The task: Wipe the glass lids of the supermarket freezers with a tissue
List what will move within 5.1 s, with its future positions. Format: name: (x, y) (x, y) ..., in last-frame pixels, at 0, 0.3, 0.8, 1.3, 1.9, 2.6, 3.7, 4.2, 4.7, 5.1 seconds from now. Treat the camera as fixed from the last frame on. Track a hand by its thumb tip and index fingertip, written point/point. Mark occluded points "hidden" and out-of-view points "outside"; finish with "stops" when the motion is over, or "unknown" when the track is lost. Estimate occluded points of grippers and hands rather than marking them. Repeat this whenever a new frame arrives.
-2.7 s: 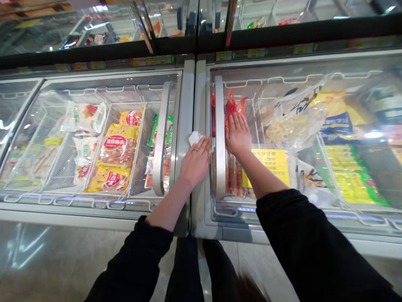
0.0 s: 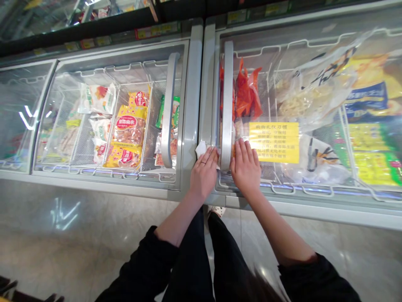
white tissue: (204, 152) (203, 152) (205, 144) (206, 130) (208, 104) (206, 102) (206, 61) (206, 51) (207, 38) (210, 33)
left hand: (213, 163)/(218, 150) (213, 163)/(218, 149) (213, 154)/(219, 141) (214, 141)/(219, 130) (215, 121)/(221, 112) (214, 112)/(219, 103) (216, 73)/(219, 68) (217, 62)/(220, 57) (217, 50)/(221, 48) (217, 48)/(224, 45)
right hand: (233, 158)/(235, 140) (233, 158)/(234, 141) (233, 158)/(235, 141) (237, 119)/(240, 100) (234, 95)/(236, 81) (232, 97)/(230, 84) (231, 78)/(230, 68) (233, 77)/(231, 64) (235, 66)/(234, 55) (237, 59)/(238, 49)

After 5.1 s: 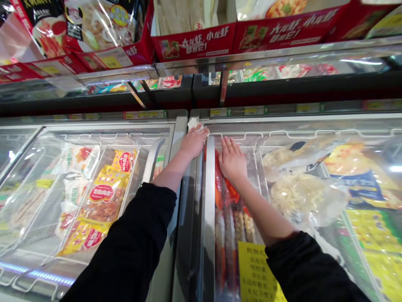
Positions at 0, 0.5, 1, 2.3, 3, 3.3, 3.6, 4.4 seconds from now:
white tissue: (195, 125) (202, 124) (194, 140) (219, 138) (222, 158) (223, 156) (212, 142) (213, 146)
left hand: (202, 139)/(209, 133) (201, 137)/(214, 134) (198, 155)/(207, 149) (213, 169)/(214, 148) (209, 170)/(215, 149) (205, 206)/(215, 180) (194, 199)/(203, 180) (188, 186)/(194, 170)
right hand: (222, 152)/(222, 140) (222, 152)/(222, 139) (223, 152)/(222, 140) (223, 148)/(220, 133) (227, 168)/(220, 155) (229, 164)/(223, 147) (207, 150)/(202, 139) (206, 162)/(206, 142)

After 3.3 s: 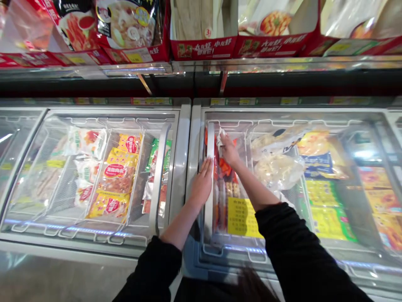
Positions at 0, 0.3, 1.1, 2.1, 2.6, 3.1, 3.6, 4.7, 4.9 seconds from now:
white tissue: (220, 139) (212, 127) (213, 131) (211, 186) (211, 237) (216, 251) (218, 253) (214, 253) (230, 246)
left hand: (207, 175)/(215, 156) (199, 170)/(205, 157) (193, 162)/(197, 150) (188, 204)/(195, 188) (197, 216)/(201, 200) (202, 241)/(204, 223) stops
right hand: (225, 146)/(221, 132) (209, 134)/(204, 125) (207, 143)/(208, 127) (206, 204)/(204, 184) (209, 253)/(201, 233) (215, 265)/(209, 245) (214, 275)/(206, 255) (216, 272)/(206, 255) (226, 263)/(217, 246)

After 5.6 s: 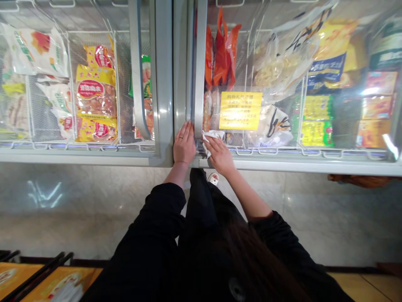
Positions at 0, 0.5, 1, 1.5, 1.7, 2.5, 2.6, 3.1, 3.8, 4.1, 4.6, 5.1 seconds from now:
white tissue: (213, 138) (225, 142) (224, 148) (236, 162) (230, 144) (235, 138) (236, 125) (245, 126) (249, 144) (241, 130) (240, 117) (223, 109)
left hand: (191, 138)/(194, 124) (207, 139)/(211, 123) (205, 143)/(209, 128) (201, 145)/(207, 130) (202, 145)/(207, 130) (206, 149)/(215, 135) (206, 149)/(215, 135) (214, 146)/(219, 131) (224, 145)/(229, 130) (223, 145)/(229, 130) (224, 145)/(229, 129) (219, 144)/(218, 125)
right hand: (212, 154)/(202, 141) (227, 158)/(222, 138) (224, 163)/(216, 144) (237, 175)/(230, 159) (232, 164)/(226, 145) (237, 155)/(227, 134) (235, 151)/(227, 129) (241, 151)/(238, 127) (252, 163)/(244, 141) (246, 154)/(239, 131) (245, 140)/(236, 118) (233, 129)/(220, 111)

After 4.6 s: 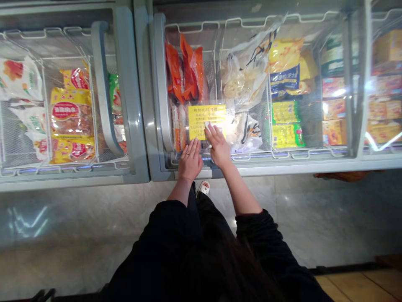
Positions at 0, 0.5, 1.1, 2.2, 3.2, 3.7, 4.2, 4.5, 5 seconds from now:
white tissue: (209, 128) (192, 122) (185, 125) (186, 134) (191, 127) (186, 120) (190, 109) (179, 107) (185, 100)
left hand: (197, 156)/(200, 140) (193, 155)/(188, 138) (193, 156)/(188, 139) (168, 127)/(168, 108) (167, 127)/(167, 109) (167, 127)/(168, 108) (167, 128)/(168, 109) (166, 118)/(167, 98) (165, 88)/(162, 58)
right hand: (217, 149)/(205, 129) (205, 140)/(189, 124) (201, 137)/(181, 125) (199, 152)/(180, 135) (203, 146)/(184, 129) (197, 137)/(181, 122) (199, 128)/(183, 110) (190, 129)/(172, 113) (198, 120)/(178, 103)

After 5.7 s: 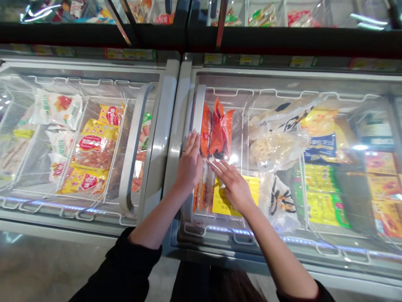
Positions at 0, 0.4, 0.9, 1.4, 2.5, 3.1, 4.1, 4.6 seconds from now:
white tissue: (214, 163) (207, 164) (210, 152) (211, 147) (223, 128) (217, 111) (214, 91) (212, 89)
left hand: (194, 153)/(201, 132) (199, 128)/(204, 110) (197, 129)/(205, 107) (196, 131)/(205, 104) (200, 114)/(207, 90) stops
right hand: (228, 184)/(208, 164) (220, 185)/(201, 164) (225, 172)/(204, 152) (223, 167)/(204, 147) (224, 146)/(212, 125) (220, 130)/(208, 111) (220, 111)/(207, 95) (217, 106)/(206, 91)

